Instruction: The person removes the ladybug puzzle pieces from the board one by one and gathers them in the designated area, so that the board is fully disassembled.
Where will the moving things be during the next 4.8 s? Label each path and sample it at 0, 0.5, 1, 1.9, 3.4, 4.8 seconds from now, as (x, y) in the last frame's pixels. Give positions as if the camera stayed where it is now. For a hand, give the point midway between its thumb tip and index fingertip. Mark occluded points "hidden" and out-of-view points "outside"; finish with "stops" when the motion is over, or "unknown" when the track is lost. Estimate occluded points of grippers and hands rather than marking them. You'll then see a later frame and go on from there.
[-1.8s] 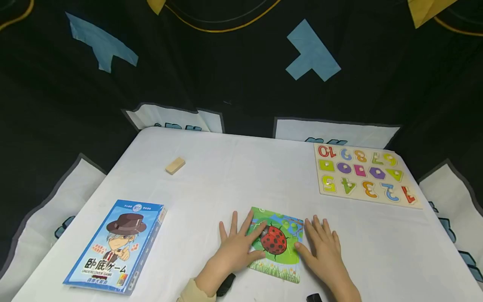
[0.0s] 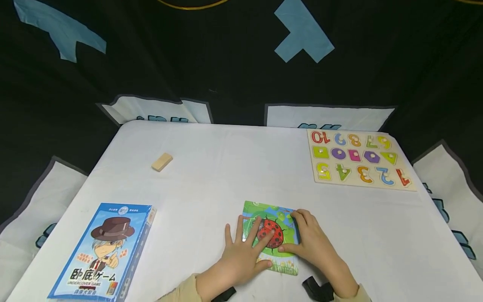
blue-green corner puzzle piece: (288, 216) (288, 216) (289, 217) (288, 216) (363, 217) (363, 219)
right hand: (278, 230) (281, 225) (281, 224) (283, 220) (361, 214) (277, 221)

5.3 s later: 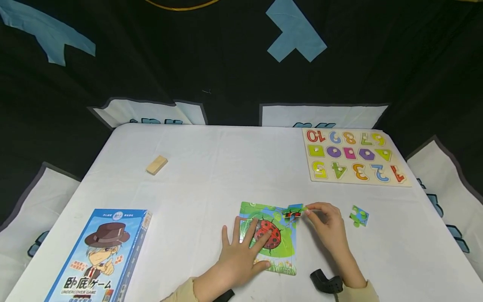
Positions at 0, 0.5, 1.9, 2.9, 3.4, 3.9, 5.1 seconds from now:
blue edge puzzle piece with red tips: (294, 211) (333, 208) stops
green corner puzzle piece with antenna: (249, 211) (249, 211) (249, 211) (248, 212) (252, 213) (280, 202) (309, 205)
right hand: (300, 210) (339, 207) (254, 219) (246, 212) (247, 215) (276, 201) (280, 237)

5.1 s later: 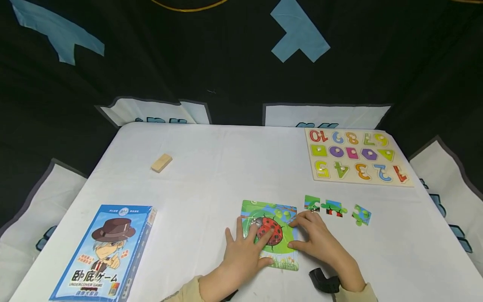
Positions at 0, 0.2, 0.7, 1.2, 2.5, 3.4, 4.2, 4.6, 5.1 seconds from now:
red and light green edge puzzle piece: (285, 234) (284, 234) (286, 231) (345, 228) (354, 236) stops
red spotted center puzzle piece: (269, 232) (269, 232) (269, 232) (269, 232) (269, 232) (267, 230) (328, 230) stops
right hand: (282, 235) (282, 235) (284, 233) (339, 228) (268, 233) (266, 230) (326, 229) (327, 227) (260, 230)

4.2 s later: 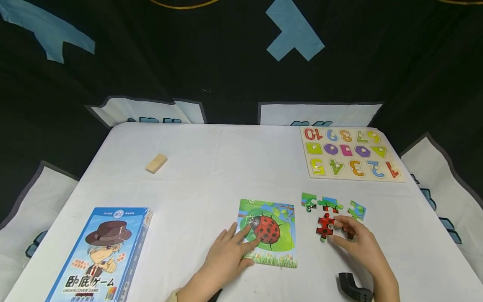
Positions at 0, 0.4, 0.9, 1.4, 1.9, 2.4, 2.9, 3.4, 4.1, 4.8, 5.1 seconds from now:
ladybug head edge puzzle piece: (250, 224) (250, 224) (250, 224) (248, 224) (250, 223) (252, 225) (280, 212) (305, 223) stops
light green corner puzzle piece with grass: (288, 257) (288, 257) (288, 257) (288, 257) (288, 257) (288, 257) (288, 257) (288, 257) (288, 257) (285, 248) (313, 247)
right hand: (323, 225) (324, 224) (258, 228) (251, 230) (250, 225) (249, 226) (279, 210) (305, 217) (272, 245) (279, 241) (310, 237)

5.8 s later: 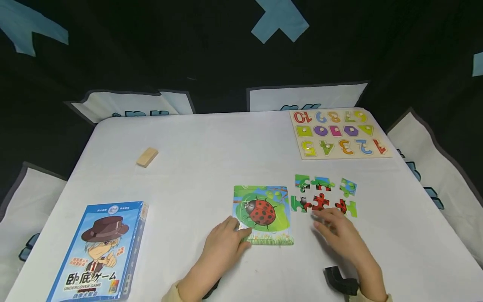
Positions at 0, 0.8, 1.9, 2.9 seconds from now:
light green corner puzzle piece with grass: (327, 230) (349, 235) stops
grass edge puzzle piece with ladybug legs: (263, 237) (263, 237) (319, 231) (318, 232)
right hand: (306, 217) (266, 232) (319, 228) (248, 229)

